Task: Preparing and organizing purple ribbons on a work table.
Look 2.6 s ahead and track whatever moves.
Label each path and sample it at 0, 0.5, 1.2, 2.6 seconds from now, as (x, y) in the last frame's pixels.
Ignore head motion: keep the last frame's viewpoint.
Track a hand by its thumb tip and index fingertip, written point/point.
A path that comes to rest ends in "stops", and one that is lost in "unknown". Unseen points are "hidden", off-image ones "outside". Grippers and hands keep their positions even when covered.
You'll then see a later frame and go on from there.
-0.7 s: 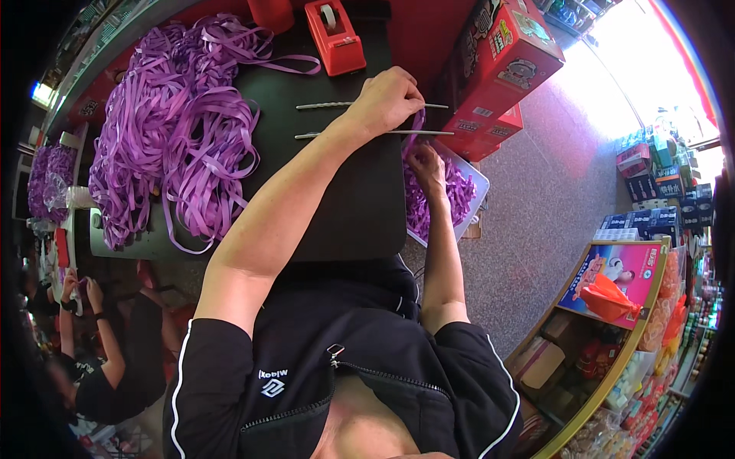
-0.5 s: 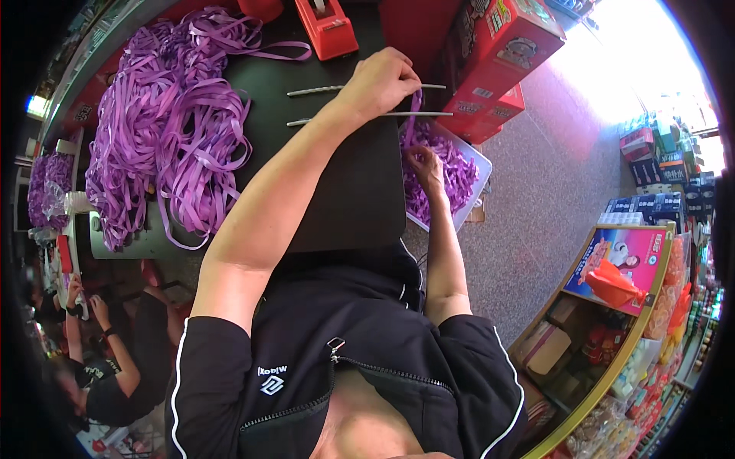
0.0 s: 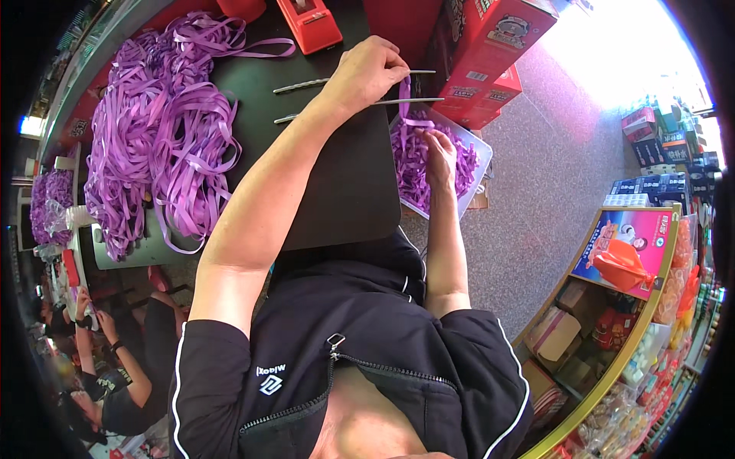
purple ribbon strip: (404, 109) (410, 111) (416, 98) (406, 134)
right hand: (429, 132)/(427, 131) (410, 145)/(415, 143) (446, 129)/(435, 123) (406, 189)/(408, 183)

